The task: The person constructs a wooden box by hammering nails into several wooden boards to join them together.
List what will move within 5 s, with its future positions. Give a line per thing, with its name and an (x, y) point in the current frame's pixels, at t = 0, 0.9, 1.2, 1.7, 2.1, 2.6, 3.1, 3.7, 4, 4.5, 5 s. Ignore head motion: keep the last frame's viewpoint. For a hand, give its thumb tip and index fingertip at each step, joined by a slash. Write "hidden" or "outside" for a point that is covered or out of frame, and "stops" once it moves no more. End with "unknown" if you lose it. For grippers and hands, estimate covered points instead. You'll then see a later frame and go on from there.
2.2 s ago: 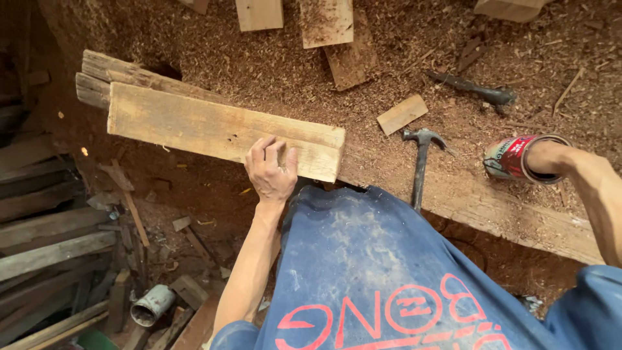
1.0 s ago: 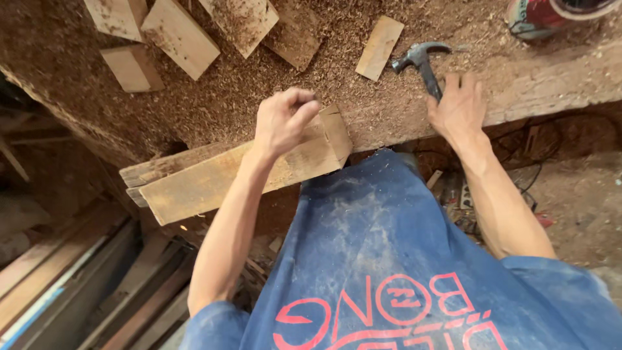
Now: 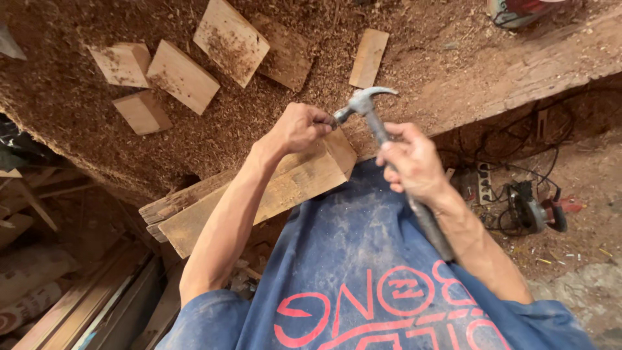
wooden box frame: (262, 190) (254, 196) (253, 197) (253, 194) (256, 193) (144, 167) (140, 212) (120, 215) (130, 218) (132, 215) (121, 225)
claw hammer: (397, 163) (413, 158) (409, 162) (483, 132) (417, 153) (404, 91) (240, 76) outside (29, 248) outside (91, 97)
small metal nail: (330, 121) (335, 128) (335, 128) (335, 128) (274, 163) (187, 212) (86, 269) (58, 277) (81, 261) (95, 250) (82, 274)
left hand: (324, 131)/(329, 126) (294, 131)/(295, 155) (296, 131)/(295, 150) (298, 134)/(296, 156) (310, 134)/(297, 143) (119, 186)/(108, 206) (107, 239)/(109, 245) (94, 255)/(66, 284) (108, 239)/(71, 268) (120, 232)/(84, 261) (101, 252)/(67, 280)
right hand: (385, 147)/(383, 130) (400, 148)/(397, 131) (397, 148)/(394, 134) (488, 112)/(494, 99) (404, 134)/(411, 117) (380, 86)/(383, 71) (229, 95)/(209, 72) outside (21, 284)/(4, 280) (48, 223)/(15, 218) (70, 94)/(65, 90)

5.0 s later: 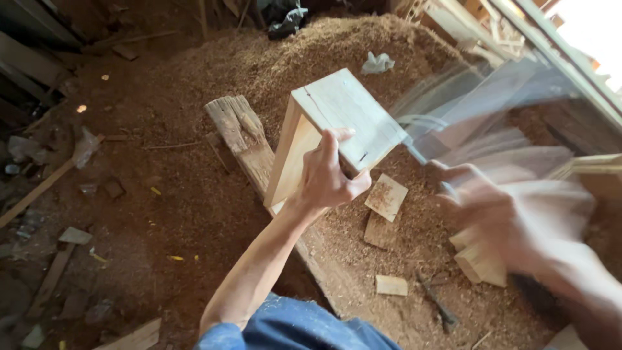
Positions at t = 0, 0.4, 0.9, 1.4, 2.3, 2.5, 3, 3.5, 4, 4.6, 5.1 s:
wooden box frame: (328, 144) (330, 146) (340, 148) (350, 146) (349, 153) (352, 157) (356, 159) (342, 163) (335, 164) (338, 156) (339, 158)
claw hammer: (466, 194) (457, 203) (530, 169) (538, 161) (507, 197) outside outside (530, 192) (605, 213) outside (470, 207)
left hand: (363, 165)/(348, 134) (362, 170)/(350, 135) (365, 165)/(352, 133) (367, 163)/(354, 133) (368, 85)/(328, 100) (378, 94)/(338, 101) (385, 105)/(348, 103) (376, 118)/(347, 104) (364, 86)/(350, 104) (368, 88)/(354, 96) (296, 65)/(317, 54)
right hand: (491, 205)/(476, 187) (457, 193)/(450, 176) (494, 176)/(504, 168) (493, 166)/(496, 143) (481, 177)/(479, 146) (554, 137)/(555, 109) (613, 129)/outside (501, 170)/(506, 139) (536, 166)/(540, 129) (591, 136)/(592, 103) (443, 196)/(434, 167)

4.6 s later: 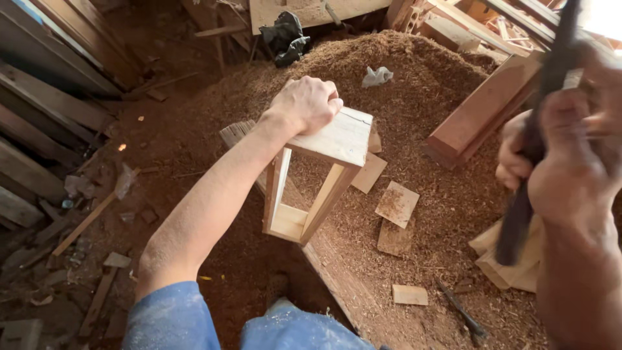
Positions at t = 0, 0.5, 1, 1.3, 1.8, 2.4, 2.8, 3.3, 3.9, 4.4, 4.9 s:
wooden box frame: (313, 167) (314, 168) (318, 168) (328, 167) (311, 217) (312, 243) (325, 239) (319, 244) (312, 253) (311, 242) (300, 257)
claw hammer: (539, 126) (429, 199) (396, 149) (432, 157) outside outside stops
left hand: (337, 100)/(327, 110) (260, 89)/(283, 77) (290, 173)/(283, 146) (290, 178)/(285, 167) (292, 218)/(285, 221) (299, 265)/(271, 248) (316, 314)/(329, 287) (329, 316)/(323, 289) (317, 311)/(327, 299) (332, 310)/(327, 289) (350, 295)/(328, 279)
right hand: (530, 113)/(528, 81) (417, 194)/(408, 167) (416, 135)/(405, 140) (437, 176)/(436, 142) (422, 348)/(432, 337) outside outside outside outside outside outside

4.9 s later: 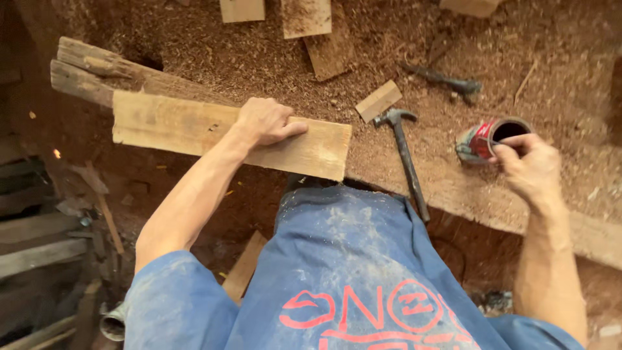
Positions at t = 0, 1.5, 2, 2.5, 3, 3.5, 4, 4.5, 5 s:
wooden box frame: (231, 136) (216, 120) (184, 81) outside (18, 138) (73, 96) (82, 84) (93, 70) (65, 86)
claw hammer: (406, 158) (406, 158) (406, 158) (406, 158) (406, 158) (406, 158) (406, 158) (386, 127) (305, 152)
small metal nail: (492, 142) hidden hidden outside outside hidden hidden hidden hidden
left hand: (307, 125)/(281, 124) (307, 112)/(291, 96) (231, 24)/(190, 20) outside (11, 144)/outside outside outside outside outside
right hand: (499, 147)/(501, 146) (366, 147)/(364, 143) (381, 114)/(379, 113) outside outside outside (397, 108)/(417, 95) (383, 110)/(393, 94) (357, 45)/outside

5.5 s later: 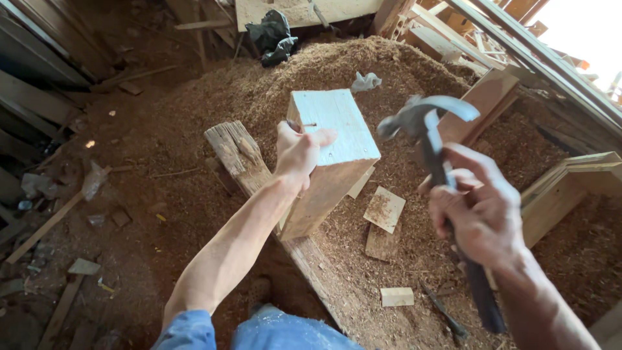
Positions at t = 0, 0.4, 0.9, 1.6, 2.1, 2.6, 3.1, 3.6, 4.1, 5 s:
wooden box frame: (328, 160) (326, 162) (327, 163) (311, 174) (319, 172) (318, 167) (323, 161) (319, 235) (287, 248) (294, 225)
claw hammer: (452, 199) (426, 203) (424, 207) (388, 211) (382, 211) (408, 215) (412, 222) (498, 308) outside outside
left hand: (332, 138)/(305, 130) (332, 137)/(305, 128) (328, 140)/(305, 130) (316, 142)/(318, 143) (316, 143)/(314, 146) (313, 140)/(309, 132) (306, 197)/(294, 190) (363, 238)/(351, 218) (332, 292)/(321, 264) (338, 281)/(334, 273)
right hand: (444, 192)/(451, 151) (417, 187)/(421, 167) (419, 208)/(421, 182) (399, 205)/(392, 186) (382, 213)/(377, 184) (403, 223)/(398, 191) (403, 216)/(398, 188) (490, 311)/(507, 285) outside outside

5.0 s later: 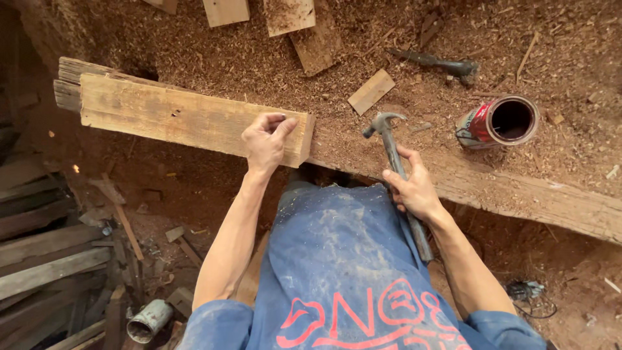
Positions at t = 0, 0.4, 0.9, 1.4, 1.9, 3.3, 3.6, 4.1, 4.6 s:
wooden box frame: (197, 119) (185, 123) (179, 128) (178, 124) (186, 122) (190, 120) (193, 123) (189, 118) (187, 126)
claw hammer: (400, 180) (399, 177) (368, 157) (365, 158) (359, 156) (370, 138) (383, 128) (376, 139) (376, 139)
small metal nail: hidden (290, 114) (304, 118) (307, 118) (311, 119) hidden hidden hidden hidden
left hand: (294, 120)/(286, 114) (292, 116)/(292, 112) (306, 121)/(303, 119) (307, 122)/(305, 120) (285, 110)/(286, 113) (289, 110)/(288, 110) (301, 115)/(296, 109) (316, 115)/(307, 112) (272, 168)/(264, 167)
right hand: (385, 172)/(395, 148) (390, 165)/(386, 164) (349, 149)/(348, 126) (345, 147)/(340, 128) (346, 146)/(347, 125) (346, 148)/(343, 124) (374, 135)/(371, 118) (505, 108)/(512, 108) (460, 151)/(463, 146)

